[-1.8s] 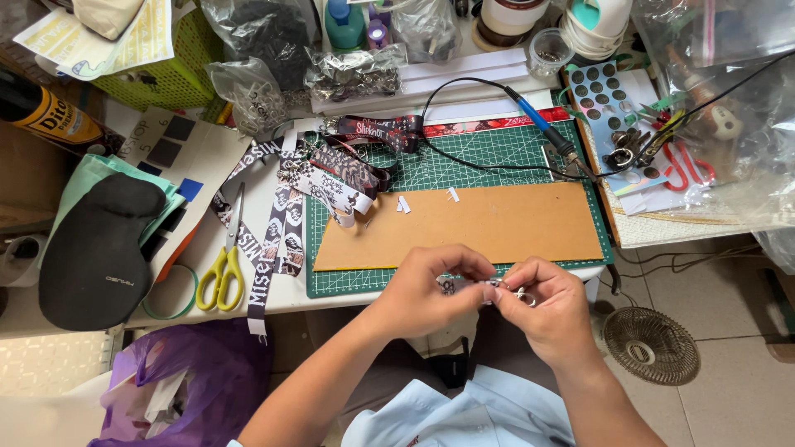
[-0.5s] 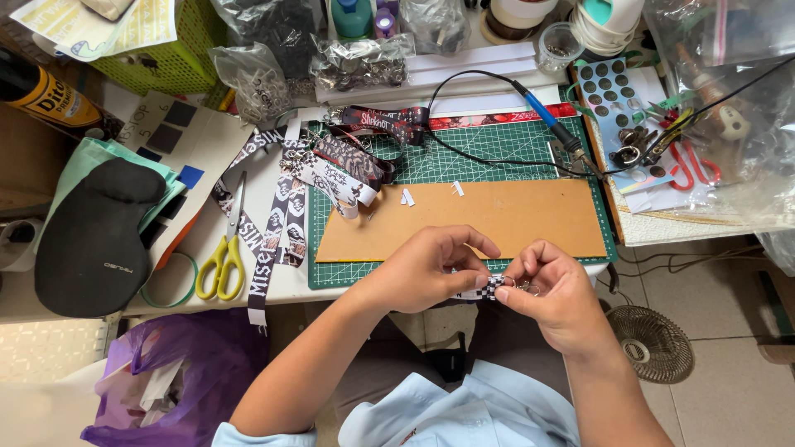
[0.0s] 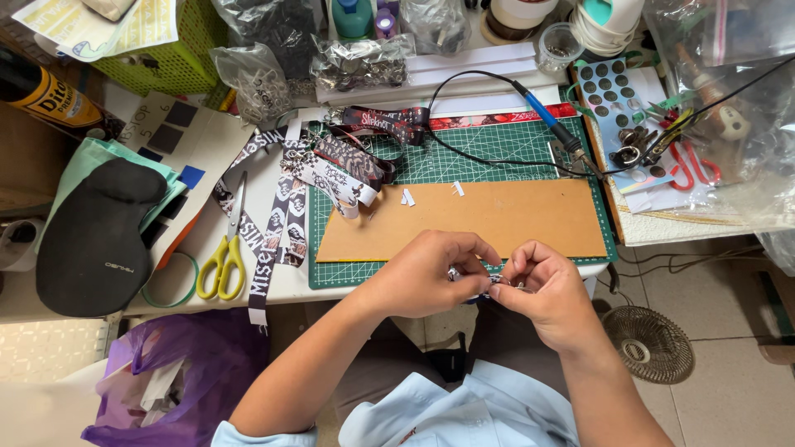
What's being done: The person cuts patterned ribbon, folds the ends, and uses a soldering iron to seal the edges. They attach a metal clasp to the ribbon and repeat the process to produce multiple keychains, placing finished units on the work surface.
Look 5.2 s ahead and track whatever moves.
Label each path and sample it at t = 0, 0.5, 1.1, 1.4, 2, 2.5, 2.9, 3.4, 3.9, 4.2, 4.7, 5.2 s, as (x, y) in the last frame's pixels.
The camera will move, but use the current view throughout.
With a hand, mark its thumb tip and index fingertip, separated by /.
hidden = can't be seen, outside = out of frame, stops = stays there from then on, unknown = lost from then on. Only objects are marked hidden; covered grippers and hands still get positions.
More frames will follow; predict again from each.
white checkered ribbon keychain with metal clasp: (482, 286) (481, 288) (497, 258) (469, 252) (451, 245) (443, 296) (448, 295) (434, 261) (477, 234) (470, 232) (473, 216) (479, 214)
left hand: (482, 285)/(495, 265) (476, 282)/(476, 255) (515, 317)/(514, 299) (493, 271)/(495, 276) (415, 239)/(409, 227) (440, 318)/(450, 271) (480, 275)/(483, 266) (456, 239)/(458, 234) (487, 217)/(490, 215) (484, 215)/(486, 215) (486, 235)/(479, 214) (469, 228)/(471, 221)
right hand: (496, 289)/(514, 271) (498, 294)/(490, 284) (517, 268)/(514, 259) (510, 270)/(503, 262) (508, 267)/(502, 262) (483, 301)/(482, 292) (495, 285)/(492, 289) (491, 258)/(477, 246) (516, 235)/(513, 222) (509, 233)/(500, 223) (494, 233)/(489, 218) (488, 226)/(486, 218)

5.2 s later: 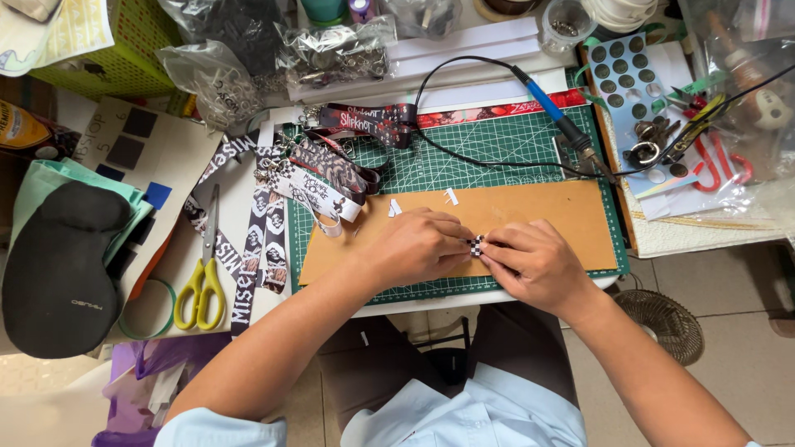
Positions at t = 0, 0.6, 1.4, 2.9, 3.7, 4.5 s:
white checkered ribbon keychain with metal clasp: (475, 247) (474, 249) (428, 248) (469, 241) stops
left hand: (463, 263)/(465, 253) (459, 266)/(464, 256) (367, 252)/(374, 244) (466, 253)/(462, 248) (467, 253)/(460, 248) (464, 260)/(468, 247)
right hand: (485, 260)/(482, 252) (496, 261)/(479, 251) (501, 267)/(483, 255) (502, 257)/(481, 244) (501, 253)/(481, 243) (504, 261)/(480, 246)

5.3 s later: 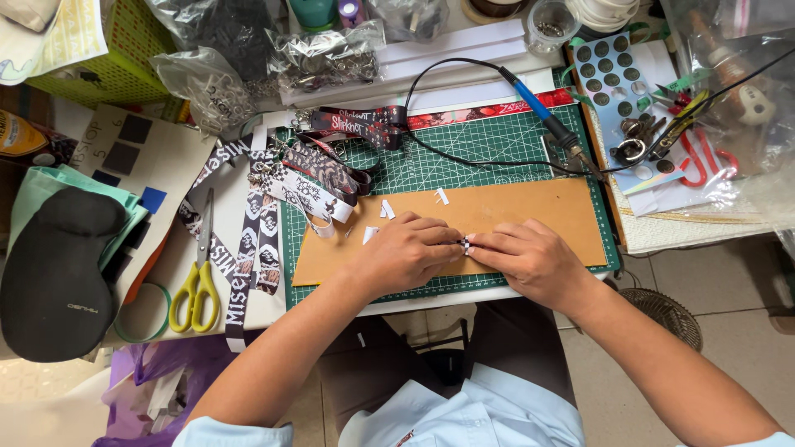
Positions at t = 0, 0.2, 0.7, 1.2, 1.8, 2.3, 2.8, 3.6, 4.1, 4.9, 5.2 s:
white checkered ribbon keychain with metal clasp: (465, 247) (465, 248) (465, 247) (436, 243) (440, 247) (430, 248) (439, 246) (442, 245) (462, 246) hidden hidden
blue and black soldering iron: (549, 119) (549, 119) (549, 119) (549, 119) (530, 105) (389, 223) (399, 235) (402, 237) (427, 220) (474, 221) (475, 220)
left hand: (447, 266)/(461, 252) (448, 265)/(461, 253) (449, 265)/(458, 251) (532, 151)/(516, 165) (540, 98)/(528, 101) (406, 236)/(410, 219) (425, 243)/(428, 230) (429, 243)/(431, 232) (470, 241)/(461, 231) (489, 245)/(459, 242) (490, 246)/(461, 244)

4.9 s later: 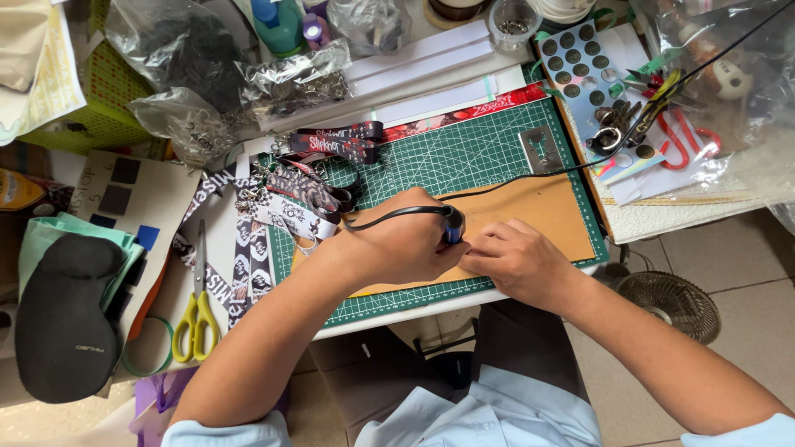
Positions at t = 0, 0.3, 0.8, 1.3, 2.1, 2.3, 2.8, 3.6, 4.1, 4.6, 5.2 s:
white checkered ribbon keychain with metal clasp: hidden hidden (451, 252) (413, 261) (445, 257) (430, 255) (423, 259) (423, 273) (427, 332) (450, 366) (458, 326)
blue and black soldering iron: (452, 226) (454, 225) (443, 226) (365, 175) (519, 107) (516, 121) stops
left hand: (463, 251)/(434, 251) (465, 252)/(436, 252) (464, 262)/(465, 246) (399, 173)/(406, 180) (561, 87)/(530, 140) (517, 148)/(492, 137) (448, 276)/(455, 265) (437, 284)/(441, 216) (427, 368)/(444, 427) (432, 392)/(427, 265) (456, 331)/(435, 270)
right hand: (486, 269)/(468, 264) (488, 270)/(466, 265) (491, 272)/(465, 267) (490, 270)/(471, 270) (499, 272)/(480, 267) (500, 273)/(476, 268) (490, 275)/(463, 269) (475, 278)/(461, 268) (478, 310)/(461, 306) (476, 352)/(465, 339) (487, 328)/(464, 317)

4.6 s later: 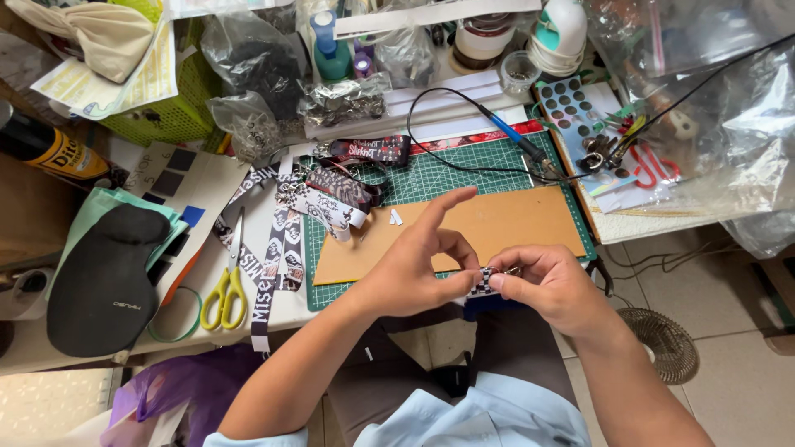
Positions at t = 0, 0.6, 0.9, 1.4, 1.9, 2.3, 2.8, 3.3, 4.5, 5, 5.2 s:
white checkered ribbon keychain with metal clasp: (481, 282) (484, 263) (480, 265) (502, 272) (552, 272) (590, 264) (593, 256) (580, 257) (581, 254) (541, 268) (539, 258)
blue and black soldering iron: (523, 143) (523, 143) (523, 143) (523, 143) (523, 143) (518, 141) (500, 236) (500, 253) (497, 271) (510, 214) (509, 202)
left hand: (472, 283)/(473, 188) (486, 256)/(470, 212) (491, 264)/(474, 226) (508, 253)/(501, 216) (530, 209)/(541, 195) (525, 122)/(517, 137) (514, 230)/(517, 220) (507, 251)/(513, 237) (516, 265)/(522, 246) (551, 243)/(526, 221) (548, 243)/(517, 220)
right hand: (498, 284)/(488, 276) (505, 271)/(486, 265) (510, 269)/(502, 259) (523, 262)/(516, 255) (577, 252)/(572, 244) (617, 254)/(613, 247) (621, 248)/(622, 245) (609, 249)/(610, 247) (604, 248)/(611, 245) (567, 254)/(564, 248) (558, 255)/(555, 248)

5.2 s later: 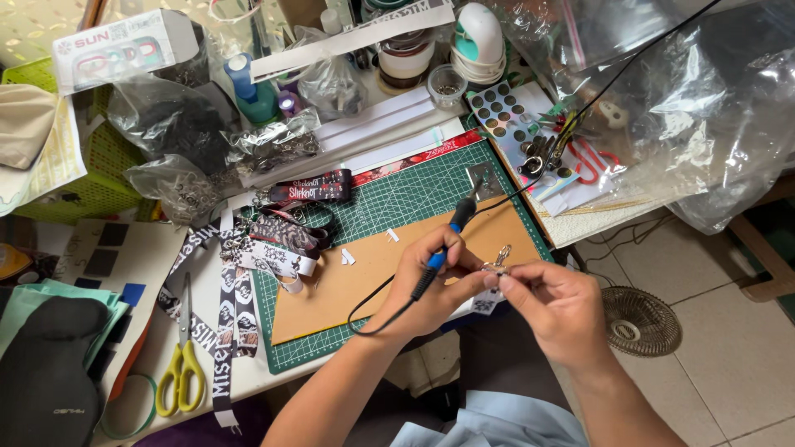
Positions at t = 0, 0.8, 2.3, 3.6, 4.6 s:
white checkered ribbon keychain with metal clasp: (489, 293) (485, 272) (483, 286) (511, 255) (512, 259)
blue and black soldering iron: (450, 236) (415, 269) (422, 257) (386, 281) (433, 327)
left hand: (492, 280)/(457, 260) (477, 285)/(436, 278) (473, 282)/(436, 275) (405, 290)/(402, 260) (448, 323)/(439, 314)
right hand: (510, 283)/(506, 274) (498, 292)/(497, 275) (505, 281)/(506, 270) (554, 246)/(565, 235) (547, 262)/(556, 253)

